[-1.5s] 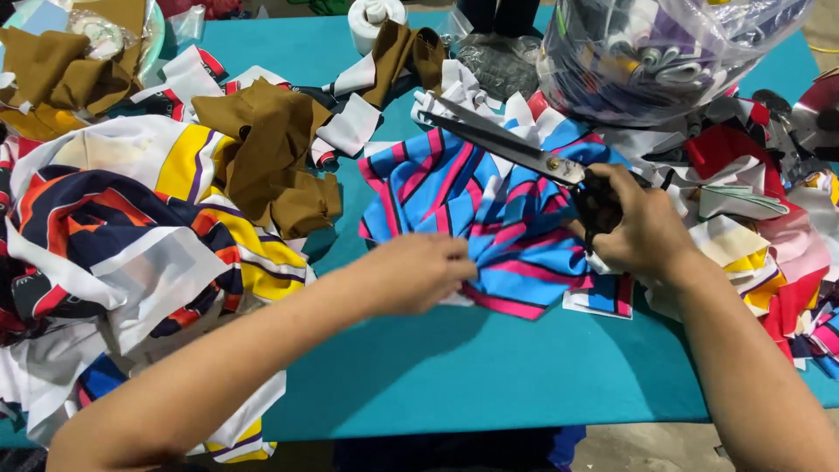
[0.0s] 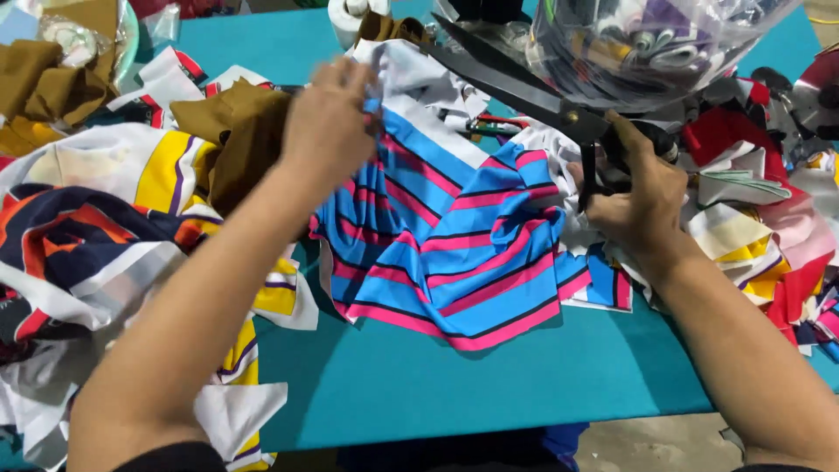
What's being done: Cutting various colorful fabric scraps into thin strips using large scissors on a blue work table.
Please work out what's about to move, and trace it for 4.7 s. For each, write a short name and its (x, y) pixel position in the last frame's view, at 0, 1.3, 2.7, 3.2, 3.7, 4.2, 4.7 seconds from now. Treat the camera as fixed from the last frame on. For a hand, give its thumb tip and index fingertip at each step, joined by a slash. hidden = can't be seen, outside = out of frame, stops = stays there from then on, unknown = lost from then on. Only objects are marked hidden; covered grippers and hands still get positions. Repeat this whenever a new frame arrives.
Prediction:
large black scissors: (574, 119) (569, 149) (541, 145) (537, 140) (568, 148) (532, 159) (602, 169)
large blue and pink striped fabric: (443, 229) (491, 273) (494, 225) (452, 211) (447, 202) stops
left hand: (374, 124)/(370, 91) (547, 270)/(550, 255) (456, 224)/(430, 200) (322, 183)/(323, 177) (410, 236)/(404, 225) (391, 223)/(369, 173) (446, 328)/(436, 318)
right hand: (575, 163)/(609, 114) (541, 182)/(576, 146) (542, 192)/(561, 154) (579, 172)/(575, 145) (546, 197)/(579, 155) (555, 222)/(557, 160) (612, 244)/(645, 173)

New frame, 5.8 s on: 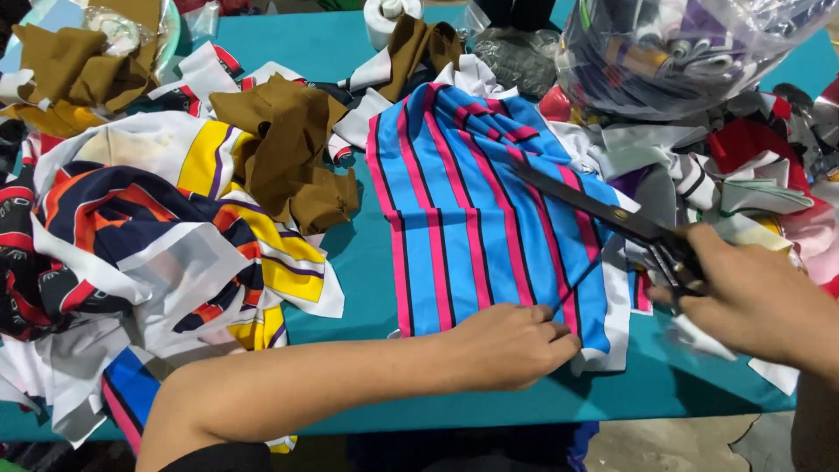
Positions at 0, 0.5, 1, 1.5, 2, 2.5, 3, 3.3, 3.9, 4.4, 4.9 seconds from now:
large black scissors: (627, 222) (670, 150) (609, 167) (632, 172) (595, 170) (562, 182) (587, 159) (566, 186) (590, 151) (579, 165) (573, 166)
large blue and pink striped fabric: (488, 223) (497, 233) (503, 242) (509, 196) (499, 176) (493, 170) (485, 162) (491, 154) (482, 148) stops
left hand: (560, 352)/(565, 344) (638, 375)/(664, 364) (502, 143)/(495, 98) (495, 208)/(488, 164) (467, 229)/(442, 218) (466, 229)/(449, 242) (487, 241)/(518, 245) (497, 245)/(524, 247) (482, 229)/(518, 206) (491, 231)/(510, 189) (490, 238)/(505, 179)
right hand: (660, 293)/(679, 255) (634, 235)/(672, 189) (647, 236)/(659, 167) (661, 184)/(652, 201) (618, 241)/(632, 176) (566, 258)/(591, 203) (602, 230)/(628, 168) (597, 260)/(612, 199) (585, 218)/(615, 171) (571, 218)/(594, 175) (560, 226)/(585, 184)

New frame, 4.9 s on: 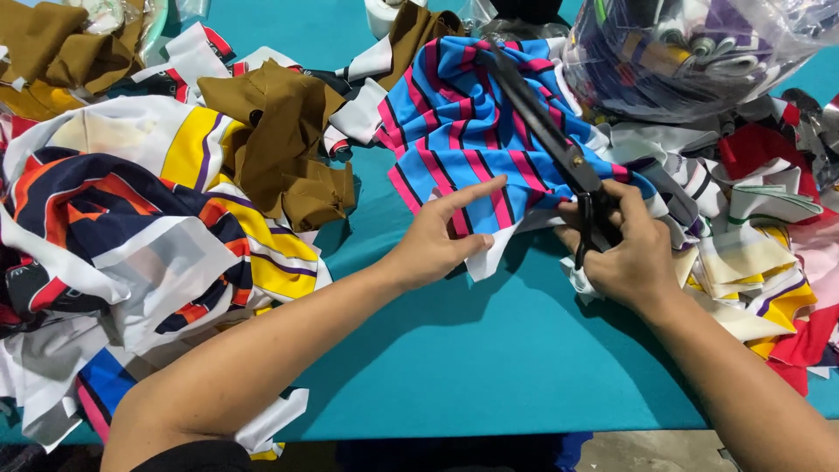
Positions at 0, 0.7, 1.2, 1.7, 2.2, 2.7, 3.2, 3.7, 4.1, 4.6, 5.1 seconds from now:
large black scissors: (575, 165) (593, 186) (590, 182) (581, 161) (584, 167) (591, 153) (594, 148) (588, 148) (590, 149) (599, 148) (613, 153)
large blue and pink striped fabric: (482, 142) (486, 142) (486, 145) (484, 143) (492, 158) (506, 141) (489, 138) (490, 136) (487, 136) (491, 118) (489, 121)
left hand: (488, 239)/(505, 177) (488, 238)/(504, 182) (487, 238)/(502, 181) (504, 259)/(521, 194) (459, 179)/(469, 133) (442, 112)/(445, 77) (485, 201)/(471, 190) (505, 227)/(515, 193) (492, 215)/(522, 194) (472, 157)/(502, 134) (467, 170)/(494, 151)
right hand: (560, 228)/(588, 185) (602, 265)/(627, 221) (589, 261)/(610, 207) (571, 222)/(598, 179) (576, 221)/(605, 176) (595, 219)/(621, 165) (590, 211)/(620, 168) (583, 209)/(616, 171) (583, 209)/(613, 169) (587, 221)/(620, 169) (581, 233)/(623, 175)

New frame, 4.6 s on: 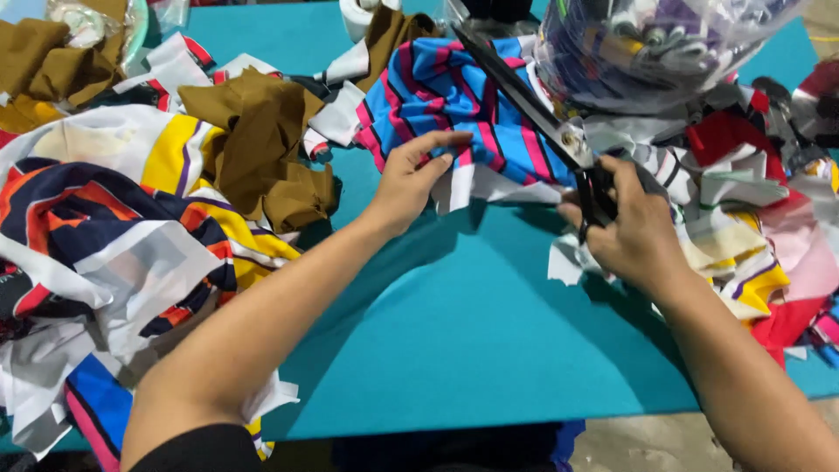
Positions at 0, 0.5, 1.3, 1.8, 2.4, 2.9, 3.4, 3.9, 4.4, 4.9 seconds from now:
large black scissors: (572, 142) (583, 146) (505, 91) (509, 180) (485, 232) (482, 234) (483, 234) stops
large blue and pink striped fabric: (465, 115) (463, 118) (438, 114) (484, 112) (470, 113) (469, 113) (468, 115) (465, 116) stops
left hand: (448, 153)/(476, 130) (445, 167)/(469, 147) (462, 169)/(469, 142) (413, 113)/(411, 77) (397, 105)/(384, 61) (396, 111)/(378, 57) (412, 130)/(398, 69) (429, 147)/(418, 75) (429, 143)/(413, 70) (443, 159)/(420, 70)
right hand: (562, 213)/(592, 162) (556, 225)/(594, 168) (511, 146)/(485, 111) (592, 240)/(503, 198) (560, 278)/(481, 243) (545, 294)/(477, 251) (533, 299)/(475, 248) (515, 305)/(478, 253) (496, 305)/(475, 257) (506, 306)/(480, 255)

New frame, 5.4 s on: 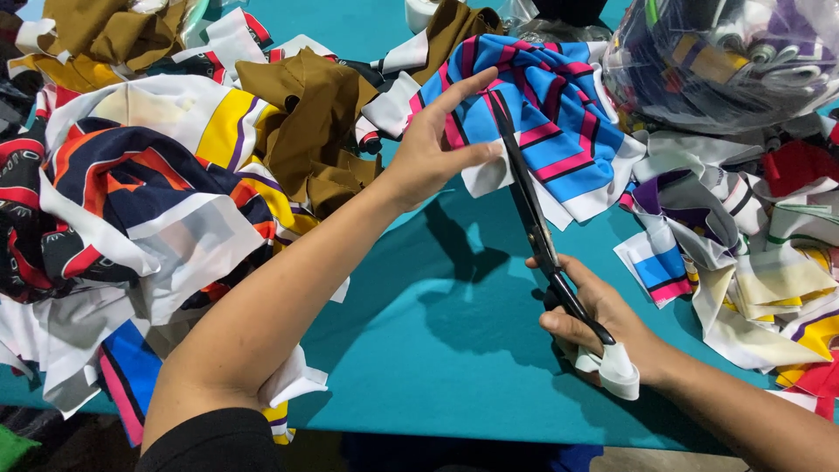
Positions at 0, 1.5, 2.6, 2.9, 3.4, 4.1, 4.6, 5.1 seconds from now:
left hand: (498, 148)/(491, 74) (490, 129)/(492, 76) (473, 105)/(481, 70) (492, 137)/(488, 78) (509, 155)/(488, 67) (495, 134)/(490, 73) (504, 157)/(494, 74) (492, 134)/(493, 75)
right hand: (544, 321)/(524, 267) (543, 325)/(524, 269) (543, 324)/(525, 269) (550, 324)/(525, 268) (562, 325)/(530, 266) (543, 323)/(525, 267) (554, 322)/(528, 267) (544, 323)/(526, 268)

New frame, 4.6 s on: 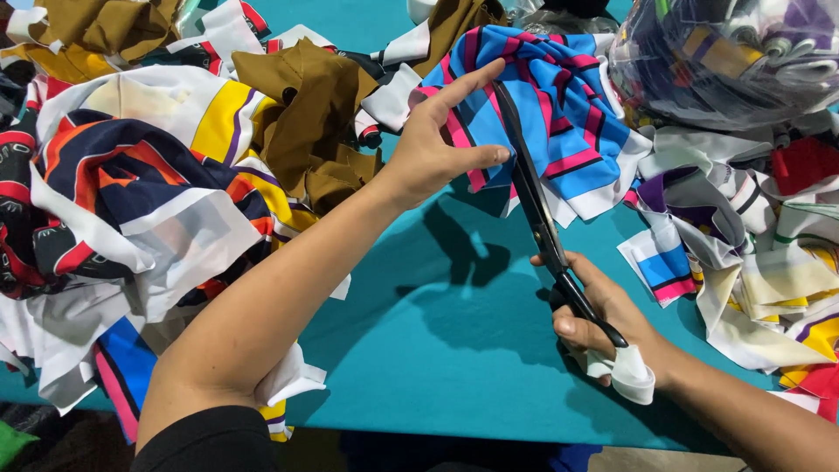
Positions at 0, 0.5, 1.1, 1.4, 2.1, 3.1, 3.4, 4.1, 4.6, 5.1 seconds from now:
left hand: (508, 153)/(498, 67) (495, 129)/(497, 67) (508, 155)/(504, 75) (510, 158)/(504, 75) (487, 114)/(490, 69) (507, 150)/(499, 71) (496, 132)/(492, 69) (508, 157)/(500, 73) (497, 136)/(494, 74) (509, 156)/(502, 74)

